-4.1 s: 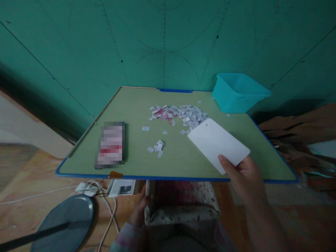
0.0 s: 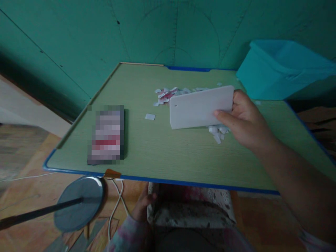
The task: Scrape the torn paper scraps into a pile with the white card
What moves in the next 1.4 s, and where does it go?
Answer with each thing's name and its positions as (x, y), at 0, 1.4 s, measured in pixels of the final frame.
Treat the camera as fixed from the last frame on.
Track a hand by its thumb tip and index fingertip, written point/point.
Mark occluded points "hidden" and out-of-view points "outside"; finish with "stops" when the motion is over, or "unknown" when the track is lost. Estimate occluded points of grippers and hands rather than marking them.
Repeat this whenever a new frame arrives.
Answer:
white plastic card: (202, 108) (194, 130)
left hand: (156, 193)/(157, 177) (152, 196)/(153, 186)
right hand: (214, 113)/(217, 103) (210, 136)/(203, 123)

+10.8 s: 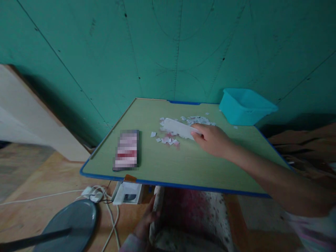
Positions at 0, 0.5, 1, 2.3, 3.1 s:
white plastic card: (180, 129) (182, 152) (190, 150) (180, 154) (172, 167)
speckled bin with red stain: hidden (190, 219) (193, 223) (178, 221) (178, 220)
right hand: (193, 133)/(191, 133) (197, 155)/(191, 155) (205, 152)/(201, 151) (192, 151)/(193, 151) (186, 164)/(187, 165)

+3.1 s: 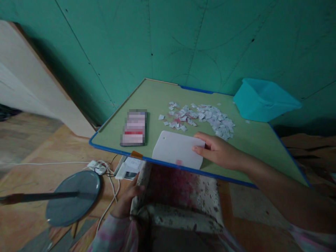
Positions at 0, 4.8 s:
white plastic card: (178, 150) (211, 133)
speckled bin with red stain: (177, 197) (181, 203)
left hand: (145, 186)/(149, 169) (152, 185)/(151, 169)
right hand: (193, 149)/(193, 150) (221, 128)/(220, 124)

